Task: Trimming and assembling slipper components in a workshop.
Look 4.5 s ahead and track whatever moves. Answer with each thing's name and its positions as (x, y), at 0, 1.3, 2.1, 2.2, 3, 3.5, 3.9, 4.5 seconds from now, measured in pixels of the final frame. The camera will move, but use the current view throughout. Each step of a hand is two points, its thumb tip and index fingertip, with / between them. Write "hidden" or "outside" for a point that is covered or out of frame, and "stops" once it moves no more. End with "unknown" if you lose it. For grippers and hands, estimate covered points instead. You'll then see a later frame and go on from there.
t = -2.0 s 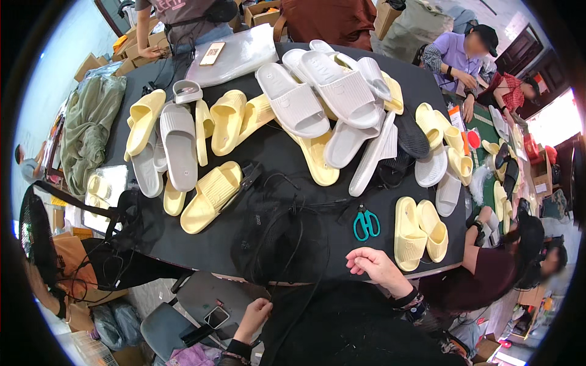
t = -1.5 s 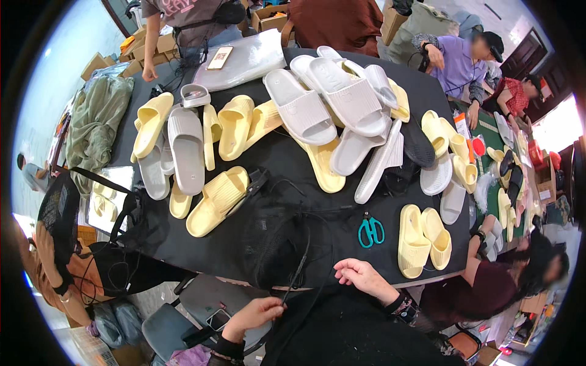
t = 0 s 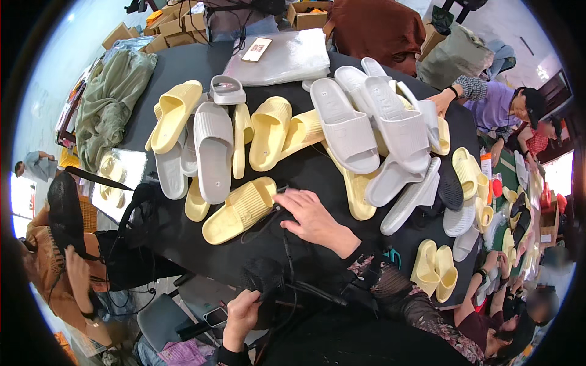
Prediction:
black wrist camera with strap: (282, 197) (461, 274) (472, 290) (472, 288) (480, 272) (468, 270) (474, 266) (465, 265)
black cable: (289, 261) (465, 294) (470, 292) (472, 289) (456, 258) (449, 268) (447, 266) (448, 259)
left hand: (258, 301)/(259, 295) (277, 241)/(276, 235) (416, 280)/(423, 276) (422, 265)/(426, 262) (370, 177)/(363, 175) (357, 201)/(349, 202) (332, 203)/(328, 225) (296, 172)/(294, 190)
right hand: (289, 224)/(279, 199) (533, 311)/(539, 294) (539, 313)/(542, 298) (538, 316)/(542, 301) (529, 301)/(531, 289) (530, 296)/(531, 283) (529, 291)/(530, 277) (532, 298)/(537, 285)

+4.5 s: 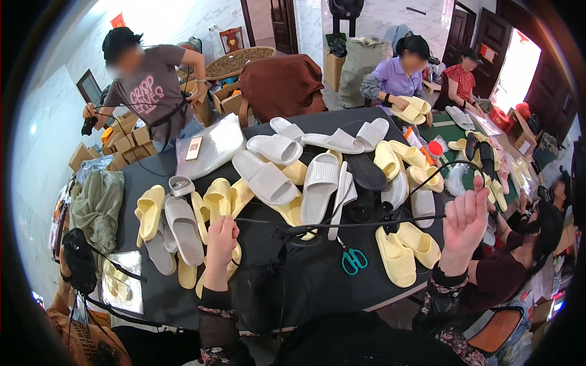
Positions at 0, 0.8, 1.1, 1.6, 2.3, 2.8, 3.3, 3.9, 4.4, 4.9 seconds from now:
black wrist camera with strap: (392, 218) (437, 214) (427, 208) hidden hidden (322, 217) (328, 214) (336, 210) hidden hidden
black cable: (375, 223) (435, 231) (432, 226) (373, 223) (349, 233) (350, 176) (329, 192) (324, 177) (308, 141) (266, 105)
left hand: (229, 216)/(233, 229) (334, 257)/(347, 240) (335, 269)/(347, 254) (307, 226)/(306, 228) (334, 266)/(333, 251) (338, 307)/(334, 297) (346, 264)/(323, 234) (283, 187)/(289, 176) (258, 140)/(266, 129) (221, 97)/(235, 89)
right hand: (488, 191)/(478, 177) (522, 181)/(512, 162) (517, 179)/(507, 160) (425, 239)/(420, 197) (354, 225)/(363, 185) (376, 196)/(376, 157) (354, 210)/(355, 162) (367, 194)/(352, 163) (327, 222)/(330, 197) (328, 223)/(328, 229)

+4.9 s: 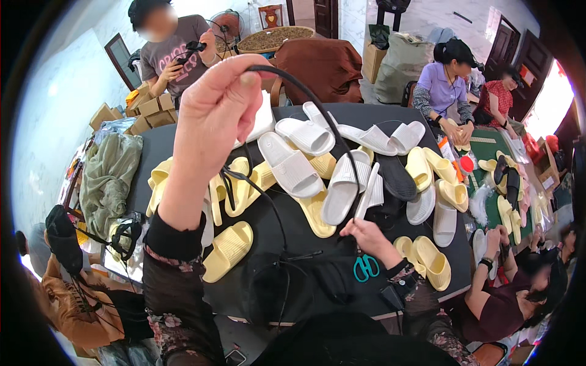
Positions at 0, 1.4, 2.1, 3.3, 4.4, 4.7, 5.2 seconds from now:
black wrist camera with strap: hidden (347, 229) (332, 210) (352, 225) (349, 254) (330, 270) (335, 258)
black cable: (307, 91) (370, 192) (380, 202) (307, 222) (338, 221) (327, 222) (333, 213)
left hand: (256, 78)/(275, 70) (329, 239)/(332, 229) (321, 213)/(324, 202) (327, 207)/(361, 210) (367, 249)/(349, 203) (352, 229)/(344, 190) (381, 216)/(382, 200)
right hand: (349, 226)/(347, 231) (380, 228)/(368, 229) (351, 251)/(337, 251) (345, 255)/(352, 252) (349, 284)/(353, 277) (344, 292)/(345, 286) (344, 274)/(349, 281)

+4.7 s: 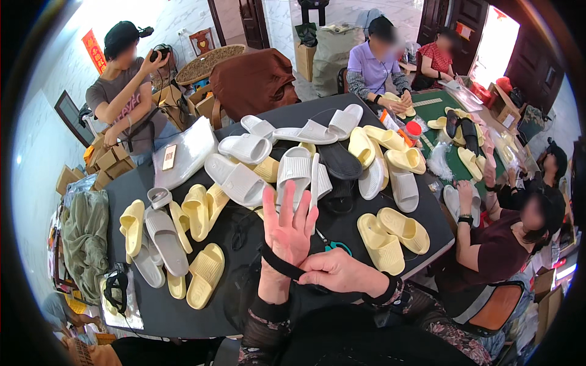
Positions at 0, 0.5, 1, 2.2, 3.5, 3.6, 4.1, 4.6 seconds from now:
black wrist camera with strap: (282, 263) (291, 252) (291, 281) (288, 271) (304, 264) (304, 268) (309, 309) (312, 312)
black cable: (249, 216) (266, 207) (276, 213) stops
left hand: (285, 219)/(276, 187) (327, 201)/(323, 186) (341, 252)/(350, 235) (292, 187)/(307, 185) (302, 182)/(306, 182) (305, 184)/(310, 185) (372, 226)/(379, 232) (410, 317)/(410, 310)
right hand: (303, 280)/(304, 275) (301, 264)/(308, 269) (323, 261)/(319, 254) (305, 271)/(292, 250) (304, 269)/(306, 253) (307, 275)/(306, 261) (321, 287)/(308, 273) (318, 307)/(305, 303)

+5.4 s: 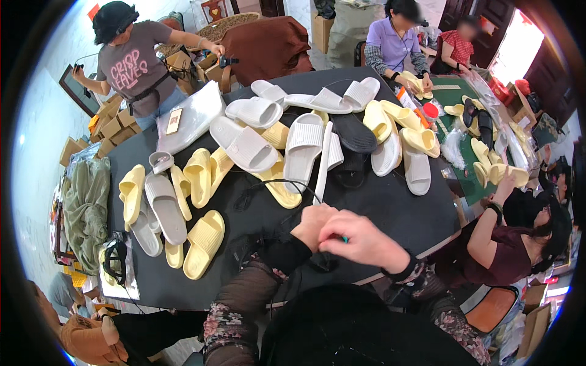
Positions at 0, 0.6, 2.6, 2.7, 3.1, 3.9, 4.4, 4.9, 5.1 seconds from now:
black wrist camera with strap: (286, 254) (291, 250) (281, 264) (285, 269) (300, 295) (300, 302) (306, 296) (306, 259) (294, 258)
left hand: (333, 230)/(333, 224) (311, 200)/(308, 199) (367, 181)/(372, 174) (385, 199)/(390, 191) (413, 309)/(426, 293) (432, 341)/(441, 334) (446, 314)/(455, 310) (341, 152)/(343, 137) (289, 135)/(287, 128)
right hand: (325, 245)/(326, 240) (304, 245)/(310, 245) (309, 255)/(299, 249) (310, 252)/(299, 247) (314, 289)/(293, 283) (310, 294)/(293, 294) (317, 280)/(308, 279) (336, 242)/(328, 239) (329, 268)/(299, 249)

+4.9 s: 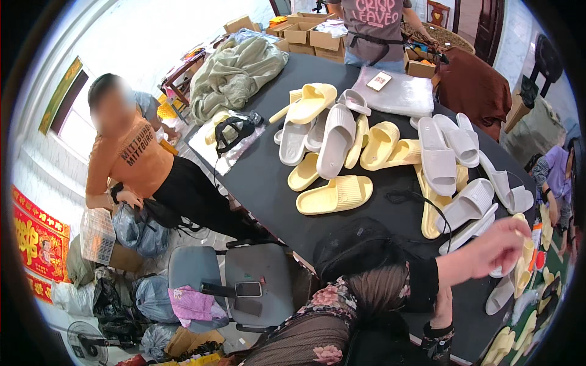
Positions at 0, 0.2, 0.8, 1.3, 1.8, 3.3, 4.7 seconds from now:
black wrist camera with strap: (419, 285) (422, 279) (409, 279) (405, 277) (406, 284) (409, 272) (408, 298)
left hand: (519, 244)/(525, 236) (497, 198)/(498, 191) (474, 200)/(474, 201) (471, 193)/(472, 193) (476, 197)/(477, 196) (473, 177)/(468, 179) (493, 236)/(493, 238)
right hand: (438, 292)/(431, 284) (439, 308)/(421, 274) (405, 300)/(411, 268) (405, 296)/(413, 266) (422, 272)/(427, 259) (422, 283)/(422, 267) (388, 293)/(393, 281)

